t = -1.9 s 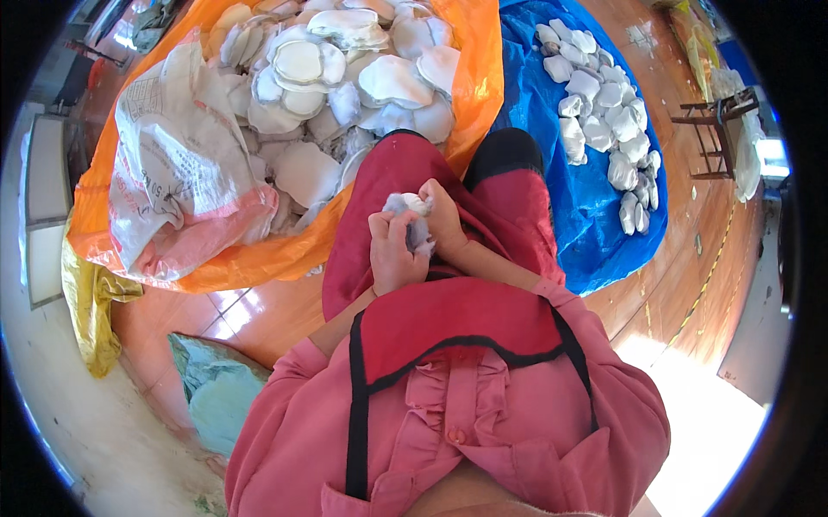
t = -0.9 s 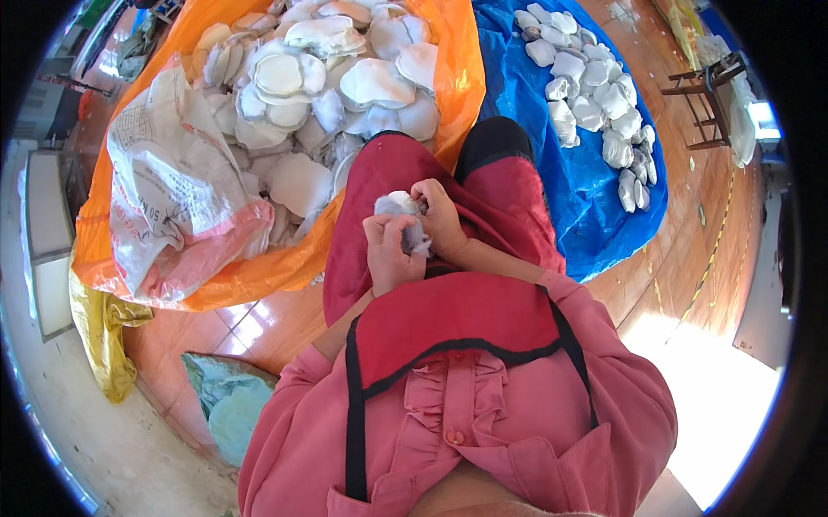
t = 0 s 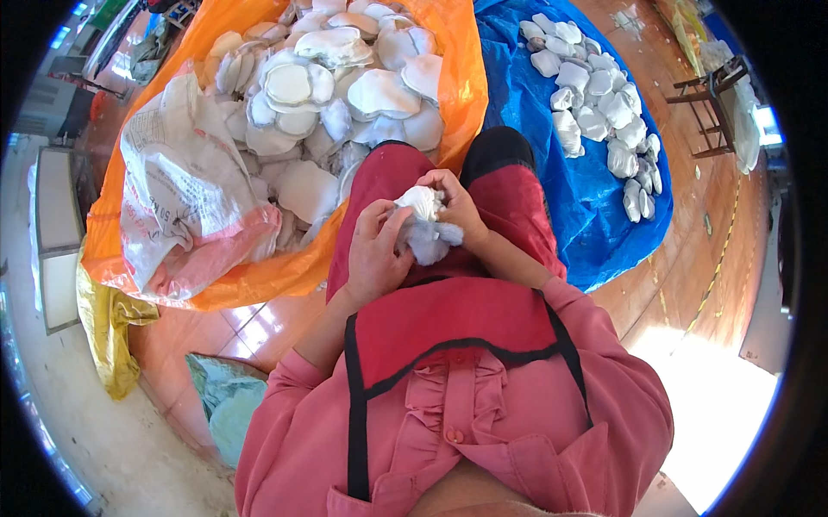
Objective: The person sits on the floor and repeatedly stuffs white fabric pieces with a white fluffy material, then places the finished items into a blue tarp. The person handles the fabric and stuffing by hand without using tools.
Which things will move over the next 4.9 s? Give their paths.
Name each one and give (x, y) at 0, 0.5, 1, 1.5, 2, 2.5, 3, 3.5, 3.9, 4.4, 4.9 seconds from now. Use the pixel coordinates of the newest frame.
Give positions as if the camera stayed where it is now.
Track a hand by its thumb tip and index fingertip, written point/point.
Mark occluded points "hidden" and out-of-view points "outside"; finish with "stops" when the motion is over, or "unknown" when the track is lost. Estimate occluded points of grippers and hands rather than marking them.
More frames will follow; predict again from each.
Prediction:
gray and white plush toy skin: (424, 224) (420, 240) (426, 245) (428, 238) (408, 230) (432, 228) (416, 221) (408, 217) (405, 220) (398, 207) (407, 206)
left hand: (406, 240)/(407, 209) (405, 243)/(400, 225) (417, 259)/(407, 251) (413, 263)/(399, 262) (387, 236)/(378, 230) (399, 255)/(397, 238) (406, 214)/(403, 204) (390, 211)/(376, 188) (394, 205)/(381, 198) (413, 215)/(406, 215) (400, 200)/(384, 187)
right hand: (421, 214)/(422, 185) (422, 220)/(430, 206) (426, 225)/(441, 215) (427, 216)/(437, 198) (416, 208)/(424, 185) (429, 189)/(440, 174) (416, 202)/(424, 182) (420, 204)/(417, 194) (415, 208)/(410, 197) (411, 211)/(411, 199) (407, 196)/(408, 186)

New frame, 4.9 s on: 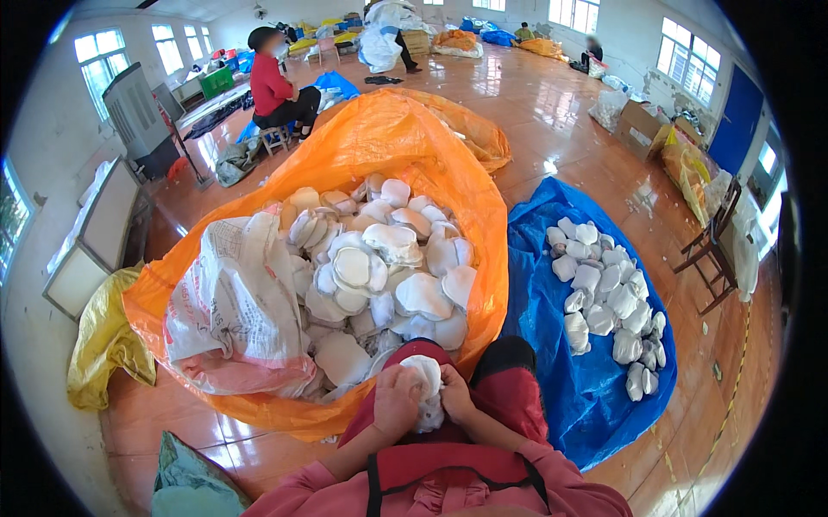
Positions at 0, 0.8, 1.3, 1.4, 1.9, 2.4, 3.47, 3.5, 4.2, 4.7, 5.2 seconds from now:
gray and white plush toy skin: (426, 390) (427, 395) (414, 400) (422, 401) (427, 407) (411, 408) (420, 412) (420, 411) (421, 412) (426, 411) (424, 404)
left hand: (421, 385)/(412, 372) (418, 377)/(424, 371) (405, 378)/(409, 377) (411, 380)/(416, 379) (430, 404)/(426, 389) (407, 393)/(408, 387) (402, 387)/(402, 385) (402, 386)/(401, 385) (418, 400)/(416, 389) (425, 422)/(421, 414) (425, 412)/(423, 405)
right hand: (427, 383)/(429, 375) (437, 377)/(438, 371) (432, 389)/(429, 377) (432, 390)/(430, 378) (430, 394)/(432, 383) (420, 400)/(417, 373) (428, 408)/(419, 389) (429, 408)/(420, 390) (430, 400)/(427, 389) (433, 391)/(439, 382) (427, 393)/(418, 382)

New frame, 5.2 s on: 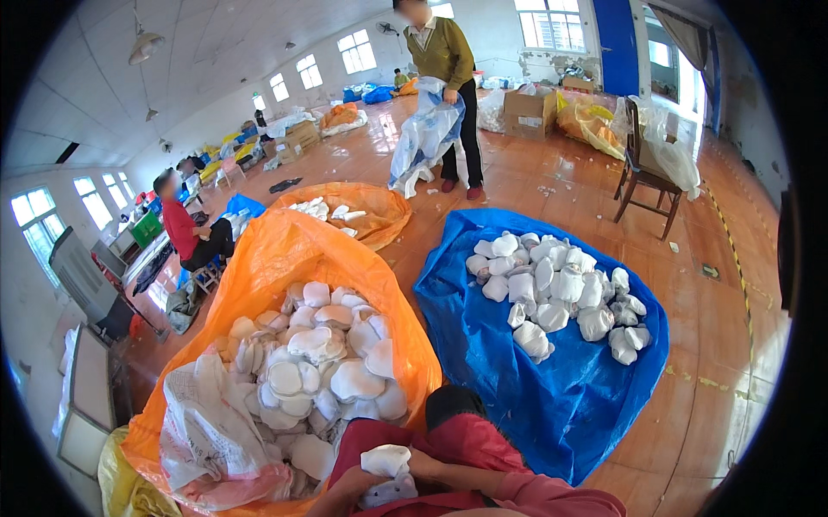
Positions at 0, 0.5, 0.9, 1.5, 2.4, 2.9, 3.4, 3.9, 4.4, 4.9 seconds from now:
left hand: (391, 479)/(391, 472) (391, 468)/(386, 461) (383, 463)/(380, 455) (374, 465)/(373, 460) (390, 472)/(386, 467) (392, 483)/(388, 480) (319, 264)/(317, 233) (362, 407)/(356, 388) (370, 441)/(380, 444) (381, 454)/(381, 455)
right hand: (384, 462)/(374, 456) (389, 460)/(379, 450) (398, 453)/(389, 445) (391, 460)/(379, 453) (390, 461)/(377, 453) (394, 465)/(382, 457) (385, 470)/(375, 465) (390, 464)/(379, 459) (400, 455)/(391, 449) (399, 460)/(388, 449)

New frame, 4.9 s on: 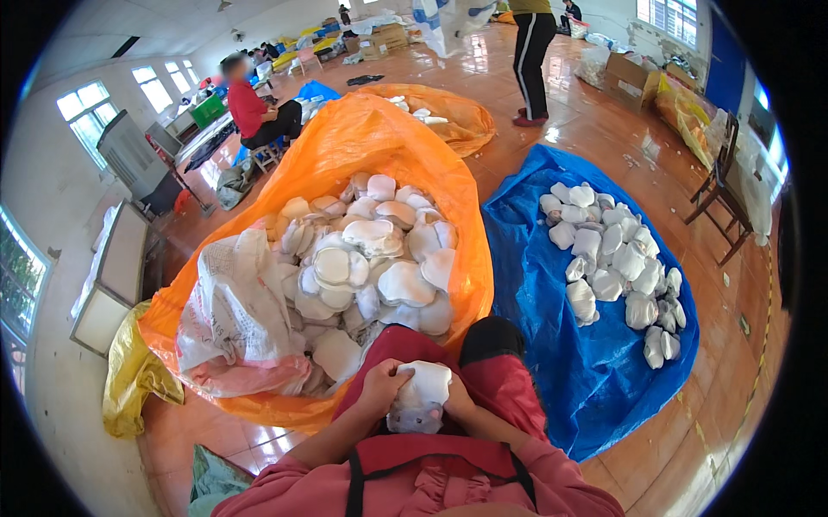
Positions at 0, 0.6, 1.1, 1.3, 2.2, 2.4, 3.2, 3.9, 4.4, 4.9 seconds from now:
gray and white plush toy skin: (420, 397) (428, 398) (429, 397) (434, 398) (397, 368) (395, 360) (392, 353) (426, 344) (424, 347) (424, 361)
left hand: (412, 370)/(410, 371) (425, 377)/(419, 373) (428, 384)/(432, 382) (431, 390)/(435, 387) (385, 357)/(385, 349) (381, 351)/(379, 341) (377, 344)/(390, 340) (415, 354)/(398, 320) (422, 346)/(414, 318) (409, 359)/(408, 333)
right hand: (427, 382)/(420, 367) (430, 384)/(427, 370) (434, 379)/(428, 368) (439, 378)/(431, 369) (446, 363)/(442, 351) (412, 397)/(417, 357) (425, 388)/(430, 344) (433, 346)/(442, 328) (428, 344)/(440, 323) (419, 354)/(430, 334)

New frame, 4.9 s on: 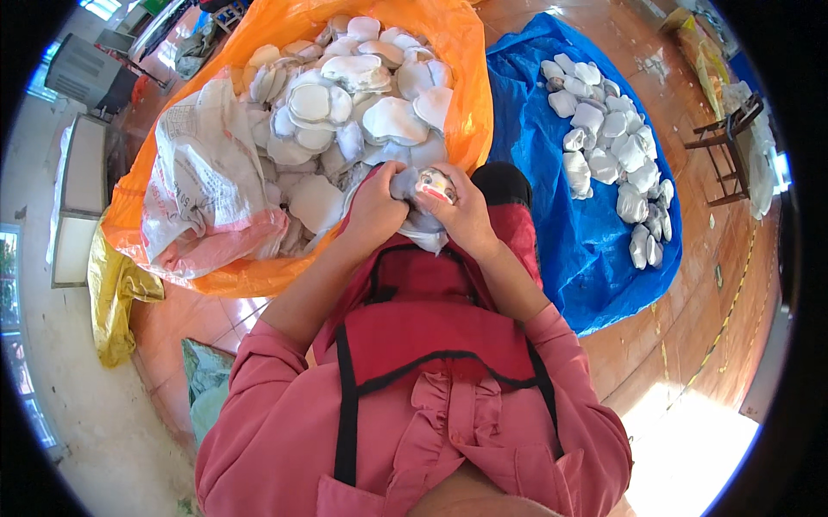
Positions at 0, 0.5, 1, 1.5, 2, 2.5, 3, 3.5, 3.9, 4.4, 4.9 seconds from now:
gray and white plush toy skin: (423, 204) (428, 218) (431, 232) (425, 267) (417, 261) (421, 262) (423, 254) (424, 247) (426, 235) (440, 226) (443, 230)
left hand: (404, 202)/(403, 172) (413, 238)/(425, 218) (417, 216)/(422, 206) (408, 254)/(428, 250) (406, 256)/(404, 241) (407, 241)/(400, 229) (411, 256)/(416, 233) (387, 240)/(389, 227) (394, 239)/(390, 204) (424, 223)/(418, 187) (430, 231)/(429, 197)
right hand: (419, 196)/(430, 173) (430, 184)/(428, 185) (434, 188)/(429, 195) (459, 195)/(457, 195) (433, 247)/(426, 235) (421, 256)/(422, 233) (435, 266)/(427, 239) (435, 267)/(428, 239) (444, 248)/(438, 225) (440, 227)/(455, 213) (435, 224)/(433, 213)

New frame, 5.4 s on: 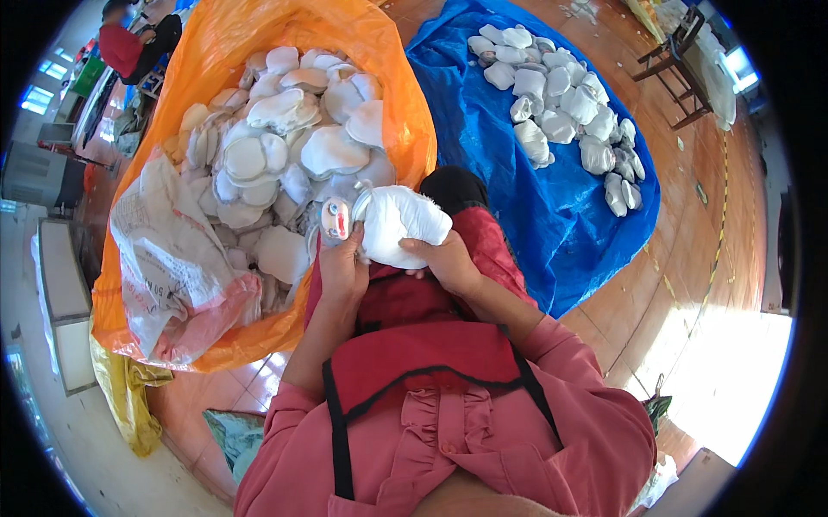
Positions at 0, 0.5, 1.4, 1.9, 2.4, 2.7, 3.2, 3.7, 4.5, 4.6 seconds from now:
gray and white plush toy skin: (387, 226) (372, 214) (376, 224) (417, 226) (545, 117) (515, 141) stops
flat white fabric piece: (281, 253) (281, 253) (281, 253) (281, 253) (281, 253) (281, 253) (282, 243) (252, 263) (251, 270) (245, 265)
left hand: (356, 226)/(346, 209) (340, 222)/(344, 205) (350, 223)/(348, 206) (397, 223)/(380, 203) (311, 256)/(305, 248) (292, 267)/(287, 273) (296, 252)/(285, 255) (268, 277)/(261, 272) (281, 281)/(266, 271) (276, 278)/(253, 273)
right hand: (401, 248)/(399, 233) (425, 222)/(431, 203) (422, 245)/(413, 229) (444, 248)/(427, 220) (573, 172)/(578, 157) (535, 206)/(533, 199) (452, 221)/(447, 206) (371, 217)/(371, 213) (301, 255)/(297, 221) (304, 257)/(301, 219)

